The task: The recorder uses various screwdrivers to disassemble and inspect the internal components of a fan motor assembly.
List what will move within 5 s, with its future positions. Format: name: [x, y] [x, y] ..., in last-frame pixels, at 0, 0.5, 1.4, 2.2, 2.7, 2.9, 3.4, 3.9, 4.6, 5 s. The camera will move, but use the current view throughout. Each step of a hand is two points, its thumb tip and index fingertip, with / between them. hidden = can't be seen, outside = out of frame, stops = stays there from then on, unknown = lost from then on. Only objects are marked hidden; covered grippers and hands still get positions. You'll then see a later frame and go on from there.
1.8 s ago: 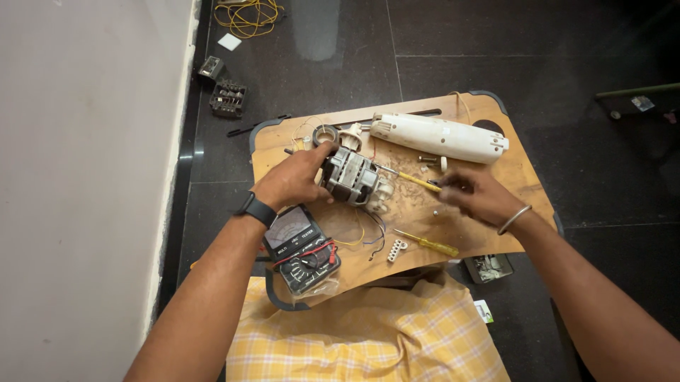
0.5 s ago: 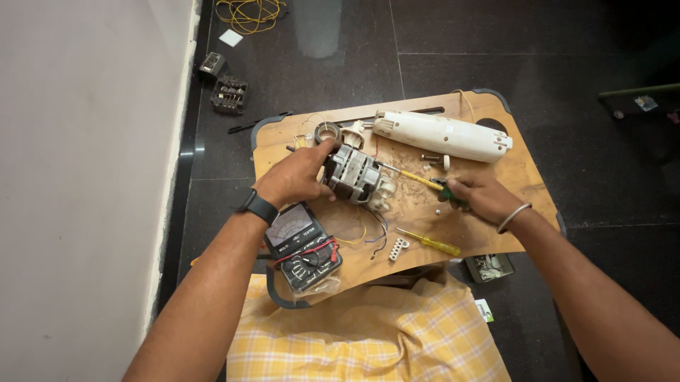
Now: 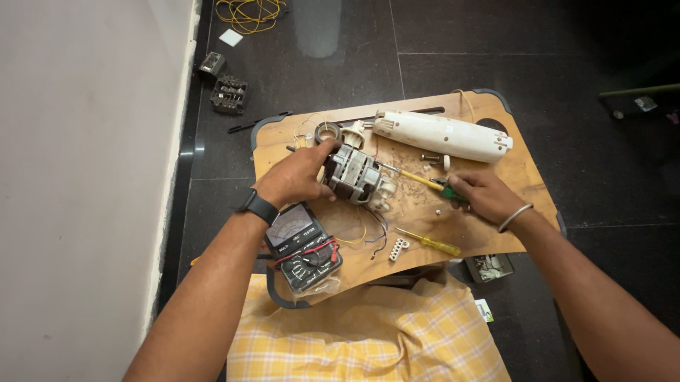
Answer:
right hand: [451, 185]/[445, 196] [449, 185]/[443, 196] [444, 195]/[443, 195] [445, 184]/[443, 192] [443, 191]/[443, 191] [444, 176]/[447, 195] [437, 204]/[446, 188] [441, 194]/[440, 183] [439, 193]/[436, 185] [438, 192]/[444, 179]

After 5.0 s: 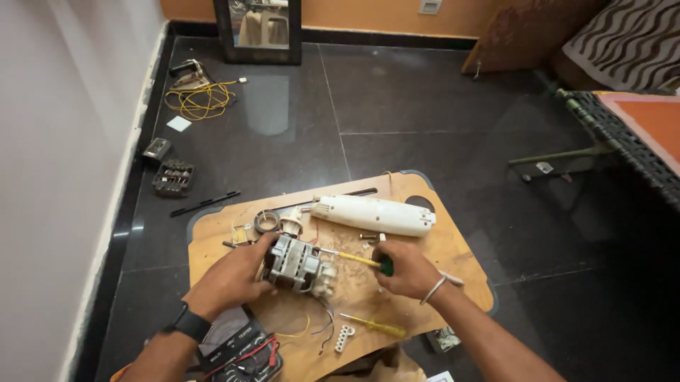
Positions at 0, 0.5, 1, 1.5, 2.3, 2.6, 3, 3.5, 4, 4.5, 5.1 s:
metal fan motor with white plastic gearbox: [294, 264] [294, 263] [298, 263] [298, 263] [297, 265] [299, 267] [296, 270] [306, 270] [309, 268] [311, 269] [280, 235]
green-handled screwdriver with yellow shaft: [373, 263] [373, 253] [376, 258] [377, 263] [376, 262] [378, 261] [378, 256] [380, 256] [380, 256] [380, 256] [396, 227]
left hand: [273, 292]/[279, 230] [273, 291]/[280, 229] [276, 288]/[278, 233] [276, 288]/[277, 233] [273, 291]/[276, 231] [285, 306]/[296, 233] [295, 309]/[297, 237] [293, 298]/[318, 236] [294, 285]/[317, 238] [296, 291]/[317, 240] [302, 255]/[271, 206]
right hand: [376, 273]/[380, 260] [380, 264]/[373, 248] [381, 268]/[380, 258] [381, 271]/[380, 268] [379, 274]/[378, 265] [380, 272]/[383, 262] [381, 265]/[382, 252] [384, 266]/[388, 254] [384, 265]/[387, 255] [383, 264]/[386, 254] [405, 240]/[412, 222]

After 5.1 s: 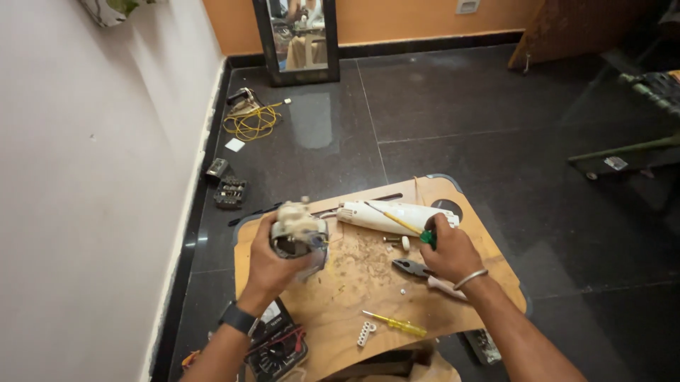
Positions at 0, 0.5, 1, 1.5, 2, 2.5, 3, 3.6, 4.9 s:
metal fan motor with white plastic gearbox: [300, 240] [286, 255] [285, 252] [292, 256] [291, 257] [289, 255] [300, 259] [309, 266] [309, 264]
green-handled screwdriver with yellow shaft: [415, 230] [402, 238] [408, 248] [355, 269] [333, 312] [379, 290] [403, 250] [388, 256] [398, 247]
left hand: [318, 256]/[292, 215] [311, 279]/[287, 237] [308, 272]/[284, 235] [317, 278]/[286, 235] [317, 279]/[284, 234] [314, 278]/[283, 235] [322, 286]/[293, 239] [330, 294]/[300, 242] [328, 291]/[301, 241]
right hand: [425, 242]/[432, 225] [416, 245]/[421, 234] [424, 254]/[424, 241] [325, 287]/[334, 280] [314, 310]/[317, 300] [351, 281]/[353, 285] [446, 245]/[434, 244] [416, 256]/[412, 249] [425, 253]/[427, 242]

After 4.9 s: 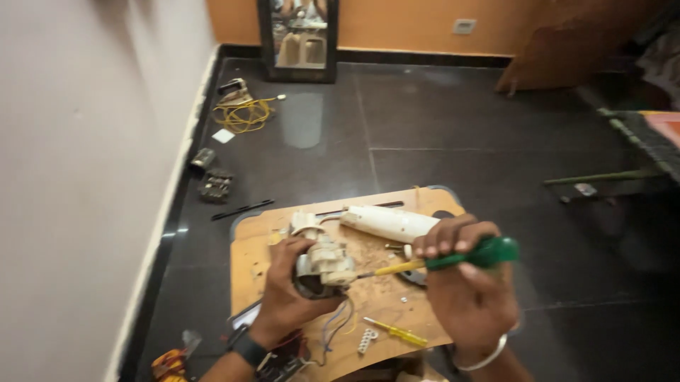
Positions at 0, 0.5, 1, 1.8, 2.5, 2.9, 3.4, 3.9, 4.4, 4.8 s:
metal fan motor with white plastic gearbox: [323, 270] [324, 270] [323, 268] [325, 267] [327, 267] [324, 265] [318, 256] stops
green-handled screwdriver with yellow shaft: [433, 262] [422, 268] [418, 269] [415, 269] [414, 269] [411, 245] [406, 238] [400, 234] [413, 249] [405, 229]
left hand: [340, 299]/[316, 245] [339, 301]/[320, 248] [338, 298]/[317, 244] [339, 299]/[319, 243] [340, 299]/[320, 243] [339, 292]/[316, 238] [333, 279]/[308, 233] stops
right hand: [463, 272]/[466, 260] [450, 278]/[451, 265] [444, 277]/[446, 260] [441, 278]/[443, 259] [438, 275]/[440, 263] [412, 228]/[416, 225] [403, 236]/[411, 230] [406, 236]/[397, 226] [397, 234]/[405, 241] [428, 237]/[426, 191]

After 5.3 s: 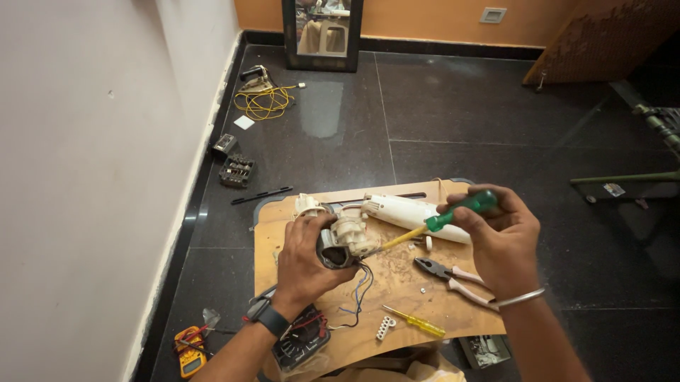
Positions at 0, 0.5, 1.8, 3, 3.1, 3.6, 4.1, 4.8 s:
metal fan motor with white plastic gearbox: [342, 241] [344, 243] [344, 240] [338, 236] [339, 237] [337, 236] [327, 234] [324, 236]
green-handled screwdriver with yellow shaft: [430, 225] [431, 232] [429, 231] [447, 238] [447, 238] [430, 239] [418, 244] [411, 255]
left hand: [355, 267]/[333, 217] [355, 270]/[336, 220] [353, 267]/[335, 217] [350, 270]/[338, 218] [351, 271]/[335, 219] [350, 264]/[331, 216] [337, 263]/[327, 217] [328, 265]/[325, 221]
right hand: [461, 209]/[467, 189] [474, 211]/[464, 200] [474, 209]/[460, 185] [515, 226]/[494, 210] [513, 222]/[495, 209] [463, 239]/[458, 225] [442, 231]/[449, 248] [432, 240]/[439, 265]

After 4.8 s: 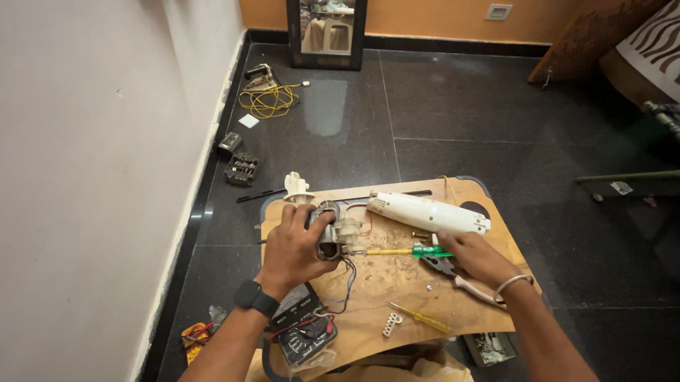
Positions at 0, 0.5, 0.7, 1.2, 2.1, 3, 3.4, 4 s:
left hand: [333, 260]/[331, 216] [331, 256]/[333, 217] [331, 257]/[334, 220] [331, 258]/[334, 218] [336, 264]/[347, 226] stops
right hand: [438, 236]/[445, 261] [432, 248]/[435, 249] [431, 253]/[434, 276] [422, 246]/[427, 247] [418, 257]/[432, 264] [415, 273]/[425, 259] [416, 257]/[424, 256] [416, 269]/[419, 255]

